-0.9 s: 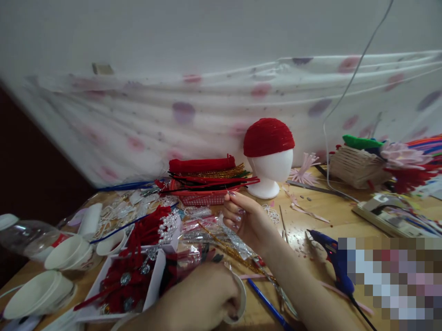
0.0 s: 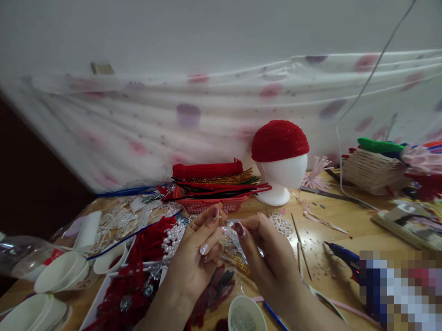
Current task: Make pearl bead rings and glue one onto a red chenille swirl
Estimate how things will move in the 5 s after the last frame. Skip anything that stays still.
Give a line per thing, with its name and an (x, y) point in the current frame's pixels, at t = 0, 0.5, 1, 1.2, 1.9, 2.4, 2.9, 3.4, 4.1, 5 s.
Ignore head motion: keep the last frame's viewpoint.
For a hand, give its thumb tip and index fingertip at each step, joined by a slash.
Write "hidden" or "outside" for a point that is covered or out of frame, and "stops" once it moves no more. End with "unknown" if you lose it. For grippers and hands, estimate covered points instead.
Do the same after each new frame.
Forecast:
pearl bead loop on thin wire: (229, 226) (229, 226) (230, 227) (230, 226) (230, 226) (230, 218) (226, 236) (231, 238) (230, 241) (232, 242)
left hand: (222, 214)/(220, 209) (223, 214)/(220, 209) (226, 213)/(222, 209) (228, 213)/(224, 209) (229, 216)/(221, 211) (226, 216)/(218, 212) (225, 215)/(221, 210) (231, 220)/(224, 214) (230, 220)/(222, 215) (227, 220)/(226, 218)
right hand: (240, 231)/(238, 240) (241, 233)/(237, 239) (241, 233)/(237, 239) (242, 234)/(237, 238) (243, 234)/(238, 239) (238, 223)/(228, 240) (238, 228)/(233, 240) (238, 228)/(230, 238) (237, 228)/(233, 243) (241, 229)/(235, 243)

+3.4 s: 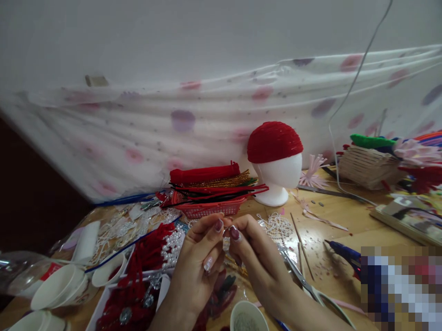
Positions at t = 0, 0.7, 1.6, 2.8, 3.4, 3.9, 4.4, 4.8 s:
pearl bead loop on thin wire: (227, 243) (225, 245) (228, 246) (244, 223) (243, 222) (242, 221) (228, 230) (219, 226)
left hand: (225, 224)/(220, 218) (225, 224)/(218, 220) (220, 225)/(221, 223) (239, 308)/(249, 316) unknown
right hand: (233, 232)/(227, 243) (232, 232)/(229, 247) (236, 233)/(231, 247) (248, 219)/(244, 233) (242, 220)/(244, 232) (244, 222)/(249, 232) (232, 232)/(227, 235) (221, 231)/(222, 228)

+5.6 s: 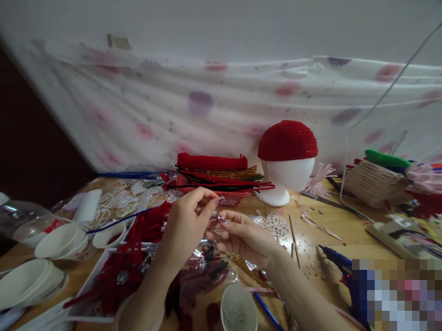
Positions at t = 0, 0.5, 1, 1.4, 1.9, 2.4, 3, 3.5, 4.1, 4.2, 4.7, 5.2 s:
pearl bead loop on thin wire: (216, 215) (219, 223) (219, 222) (221, 219) (221, 220) (222, 226) (231, 228) (249, 221) (257, 224) (258, 224) (258, 229) (257, 229)
left hand: (216, 198)/(219, 202) (215, 219)/(231, 217) (211, 216)/(219, 222) (213, 217)/(219, 223) (212, 214)/(217, 223) (213, 222)/(227, 221) (224, 232)/(221, 232) (230, 220)/(229, 235) (244, 231)/(248, 225) (246, 237)/(251, 224) (240, 242)/(254, 227) (247, 232)/(253, 236)
right hand: (220, 222)/(218, 221) (220, 223)/(221, 223) (222, 221)/(222, 225) (222, 220)/(224, 230) (224, 219)/(225, 224) (225, 224)/(225, 222) (235, 231)/(230, 227) (262, 215)/(250, 216) (265, 200)/(260, 237) (261, 204)/(262, 239) (263, 225)/(262, 245) (270, 219)/(261, 243)

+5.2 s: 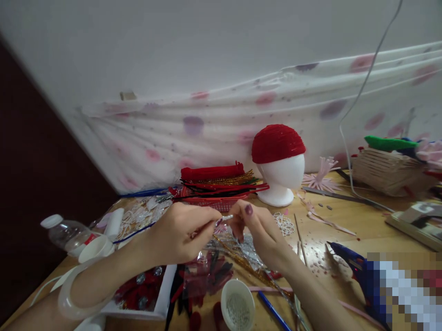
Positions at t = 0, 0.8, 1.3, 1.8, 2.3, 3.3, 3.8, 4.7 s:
pearl bead loop on thin wire: (227, 219) (225, 224) (221, 238) (216, 249) outside outside outside outside
left hand: (215, 220)/(223, 224) (215, 227)/(222, 232) (203, 240)/(214, 239) (200, 250)/(211, 254) outside outside outside outside
right hand: (236, 210)/(233, 231) (228, 215)/(232, 228) (220, 237)/(222, 239) (215, 249)/(218, 250) (213, 327)/outside outside outside outside

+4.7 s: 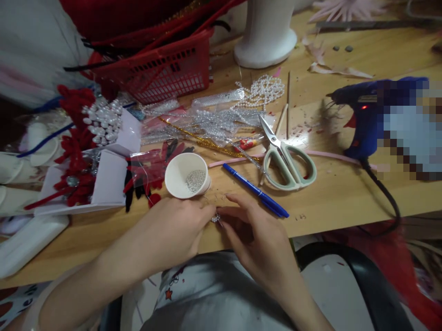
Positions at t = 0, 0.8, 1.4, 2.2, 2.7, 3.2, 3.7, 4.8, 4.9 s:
pearl bead loop on thin wire: (216, 217) (216, 215) (210, 216) hidden (28, 46) (94, 61) (115, 71) (158, 107) (161, 103)
left hand: (198, 218)/(204, 225) (199, 218)/(203, 227) (187, 222)/(193, 233) unknown
right hand: (225, 222)/(224, 200) (228, 222)/(232, 197) (224, 217)/(221, 229) unknown

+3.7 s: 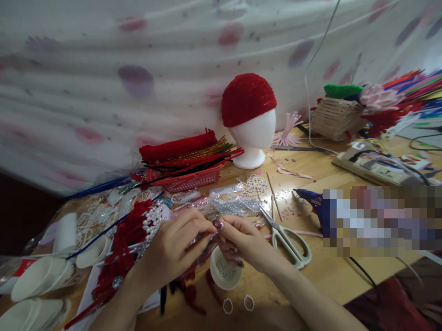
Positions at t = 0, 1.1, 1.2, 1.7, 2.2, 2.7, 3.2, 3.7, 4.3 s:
pearl bead loop on thin wire: (218, 231) (227, 237) (227, 234) (229, 242) (232, 253) (232, 259) (249, 309) (250, 302) (254, 306)
left hand: (207, 231)/(215, 234) (214, 241)/(218, 233) (219, 238)/(222, 234) (222, 247)/(232, 253) (221, 257)/(230, 267) (226, 270)/(233, 269) (239, 323)/(246, 312) (243, 313)/(241, 323) (242, 313)/(241, 319)
right hand: (214, 220)/(225, 240) (230, 219)/(238, 240) (230, 222)/(237, 244) (230, 236)/(235, 255) (236, 236)/(239, 267) (231, 246)/(245, 275) (268, 249)/(269, 282) (262, 314)/(253, 285) (262, 307)/(255, 284)

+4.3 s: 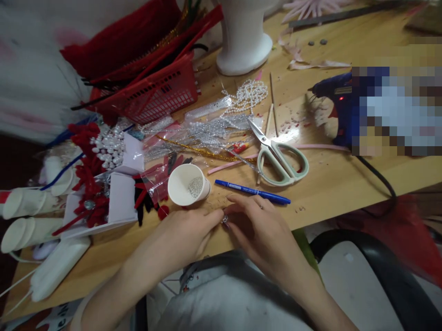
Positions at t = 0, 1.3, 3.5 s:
pearl bead loop on thin wire: (225, 220) (222, 214) (38, 91)
left hand: (212, 225)/(214, 229) (214, 214)/(212, 223) unknown
right hand: (233, 220)/(226, 201) (232, 225)/(222, 212) (61, 80)/(50, 95)

